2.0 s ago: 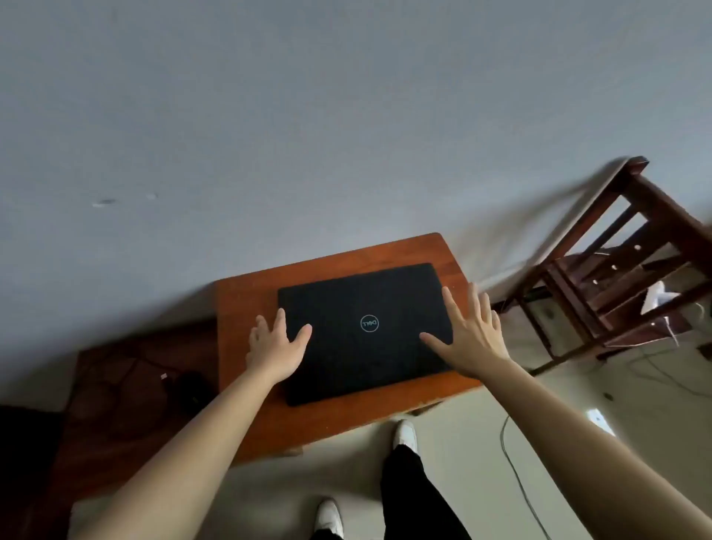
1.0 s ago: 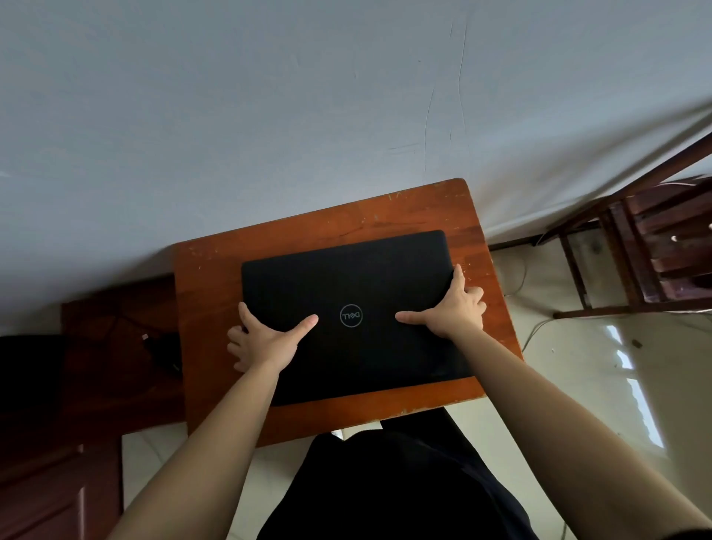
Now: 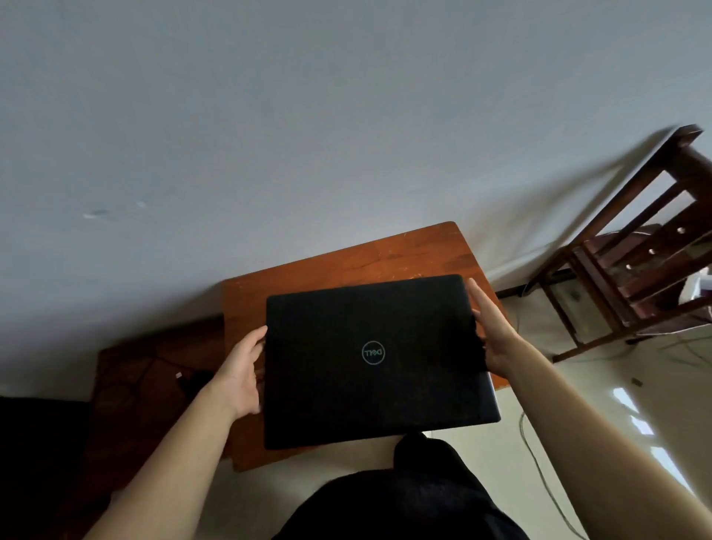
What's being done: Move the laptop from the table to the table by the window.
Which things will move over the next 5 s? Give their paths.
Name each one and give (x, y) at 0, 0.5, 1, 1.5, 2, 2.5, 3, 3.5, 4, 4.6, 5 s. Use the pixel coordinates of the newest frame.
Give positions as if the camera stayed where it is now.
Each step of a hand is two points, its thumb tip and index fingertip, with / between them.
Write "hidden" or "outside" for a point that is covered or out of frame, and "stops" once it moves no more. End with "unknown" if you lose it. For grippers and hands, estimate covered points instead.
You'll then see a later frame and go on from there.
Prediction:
black Dell laptop: (374, 359) (496, 445) outside outside outside outside outside outside outside outside outside
left hand: (270, 327)/(278, 341) (398, 341)/(399, 354) outside/(659, 392) outside outside outside outside outside outside outside outside
right hand: (466, 277)/(443, 306) (704, 452)/(648, 464) outside outside outside outside outside outside outside outside outside

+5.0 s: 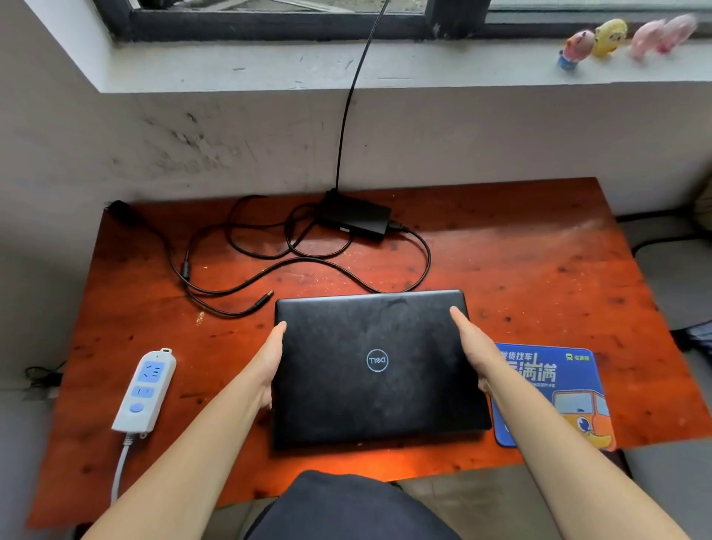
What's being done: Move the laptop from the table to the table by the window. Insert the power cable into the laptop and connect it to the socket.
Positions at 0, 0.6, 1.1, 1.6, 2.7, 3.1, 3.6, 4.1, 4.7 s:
black laptop power cable with adapter: (303, 257) (303, 257) (303, 257) (303, 257) (288, 260) stops
left hand: (287, 324)/(294, 350) (239, 315)/(212, 292) (123, 407)/(78, 369) (180, 323)/(171, 294) (254, 320)/(258, 314) (252, 322)/(258, 316) (254, 324)/(258, 317) (262, 317)/(266, 310) (262, 319)/(265, 313)
right hand: (450, 306)/(452, 324) (443, 279)/(460, 251) (314, 331)/(322, 282) (289, 316)/(305, 283) (298, 322)/(311, 294) stops

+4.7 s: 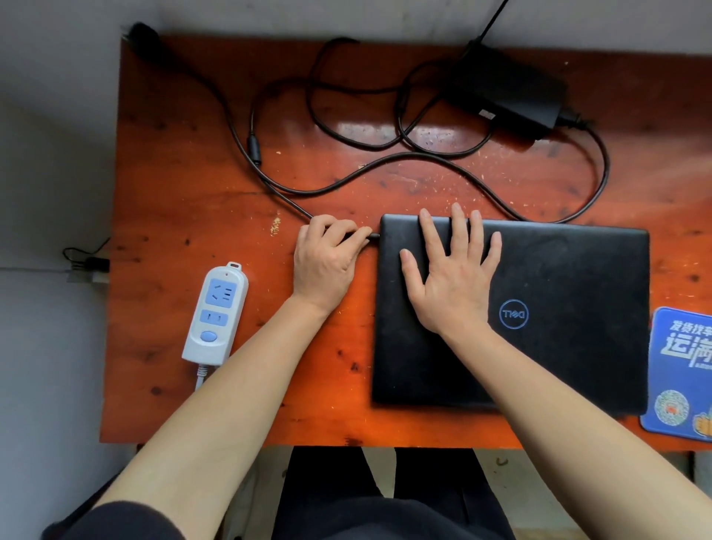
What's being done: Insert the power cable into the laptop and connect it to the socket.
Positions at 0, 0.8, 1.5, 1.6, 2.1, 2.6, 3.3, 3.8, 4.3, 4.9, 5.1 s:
black laptop power cable with adapter: (406, 156) (388, 144) (375, 130) (377, 133) (391, 174) (421, 212) (436, 209) (433, 221) (447, 230) (454, 224) (457, 217)
white power strip with blue sockets: (215, 315) (215, 315) (215, 315) (215, 315) (215, 315) (210, 323) (161, 305) (151, 287) (147, 293) (184, 290) (201, 294)
left hand: (359, 236)/(362, 228) (209, 179)/(175, 153) (208, 179)/(173, 154) (211, 180)/(176, 155) (162, 229)/(182, 226) (229, 343)/(192, 322) (195, 340)/(85, 291) (192, 334)/(55, 277) (203, 341)/(69, 315) (207, 341)/(142, 302) (226, 343)/(162, 304)
right hand: (410, 251)/(431, 211) (293, 151)/(307, 116) (250, 102)/(239, 87) (273, 128)/(258, 115) (279, 198)/(248, 210) (265, 278)/(270, 304) (232, 340)/(239, 270) (206, 339)/(221, 295) (206, 321)/(236, 337) (198, 285)/(251, 332) (214, 273)/(271, 330)

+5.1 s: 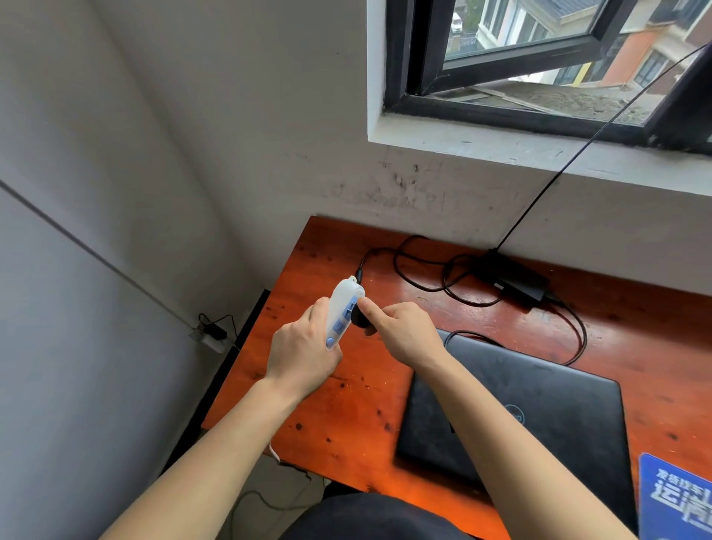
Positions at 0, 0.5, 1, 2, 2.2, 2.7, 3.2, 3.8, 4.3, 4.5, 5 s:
white power strip with blue sockets: (340, 314) (342, 307) (315, 326) (311, 323) (311, 319) (313, 312) (326, 283) (319, 288) (328, 288) (329, 288) (332, 305)
left hand: (343, 338)/(329, 310) (353, 334)/(344, 295) (309, 277)/(348, 297) (320, 266)/(328, 291) (326, 265)/(326, 299) (328, 266)/(329, 295) (305, 251)/(335, 278) (315, 255)/(332, 300) (330, 265)/(340, 295) (329, 263)/(338, 291) (361, 317)/(332, 307)
right hand: (362, 296)/(366, 335) (363, 285)/(372, 326) (358, 304)/(355, 331) (350, 295)/(356, 329) (350, 291)/(358, 328) (354, 281)/(365, 315) (369, 268)/(361, 301) (358, 287)/(373, 309) (360, 283)/(379, 303) (359, 283)/(381, 301) (410, 320)/(419, 341)

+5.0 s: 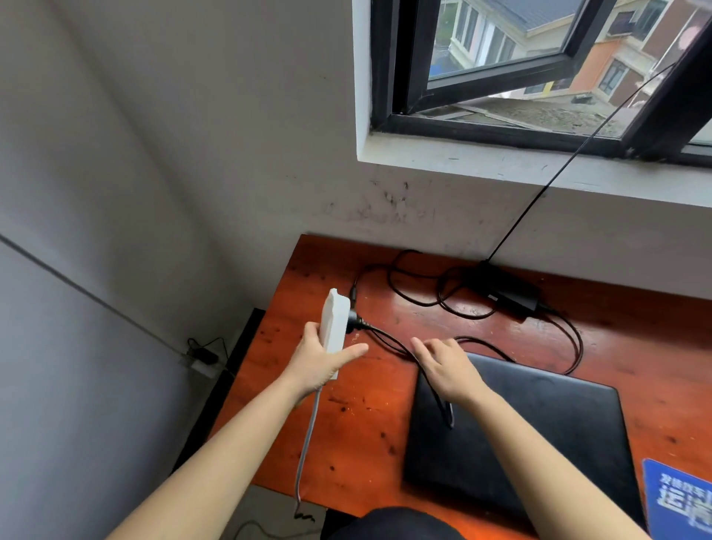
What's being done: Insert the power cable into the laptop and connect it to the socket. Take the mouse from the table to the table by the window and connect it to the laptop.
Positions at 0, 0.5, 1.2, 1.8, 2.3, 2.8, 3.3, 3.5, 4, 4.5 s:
black laptop power cable with adapter: (445, 308) (437, 310) (437, 307) (428, 333) stops
white power strip with blue sockets: (333, 332) (295, 349) (308, 350) stops
left hand: (363, 343)/(332, 332) (316, 363)/(300, 356) (323, 351)/(296, 345) (307, 283)/(285, 265) outside unknown
right hand: (410, 341)/(420, 361) (417, 365)/(415, 370) (415, 314)/(430, 317) (432, 259)/(443, 240) (145, 518)/(148, 442) unknown

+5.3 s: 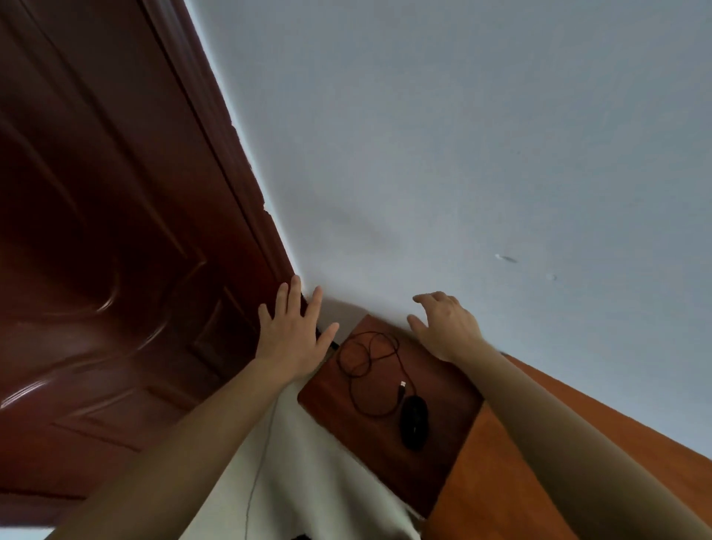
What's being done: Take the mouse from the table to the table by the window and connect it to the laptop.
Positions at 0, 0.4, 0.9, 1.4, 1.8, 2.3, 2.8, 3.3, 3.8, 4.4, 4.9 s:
black wired mouse: (414, 422) (414, 422) (412, 409) (413, 420) (434, 373) (540, 494) hidden hidden hidden hidden hidden
left hand: (333, 321)/(314, 284) (359, 313)/(360, 285) (376, 367)/(392, 358) (376, 392)/(385, 390) (372, 330)/(378, 322) (446, 322)/(448, 311) outside unknown
right hand: (411, 316)/(418, 297) (433, 340)/(446, 332) (396, 401)/(429, 388) (397, 417)/(428, 408) (417, 376)/(448, 360) (482, 473)/(564, 495) unknown

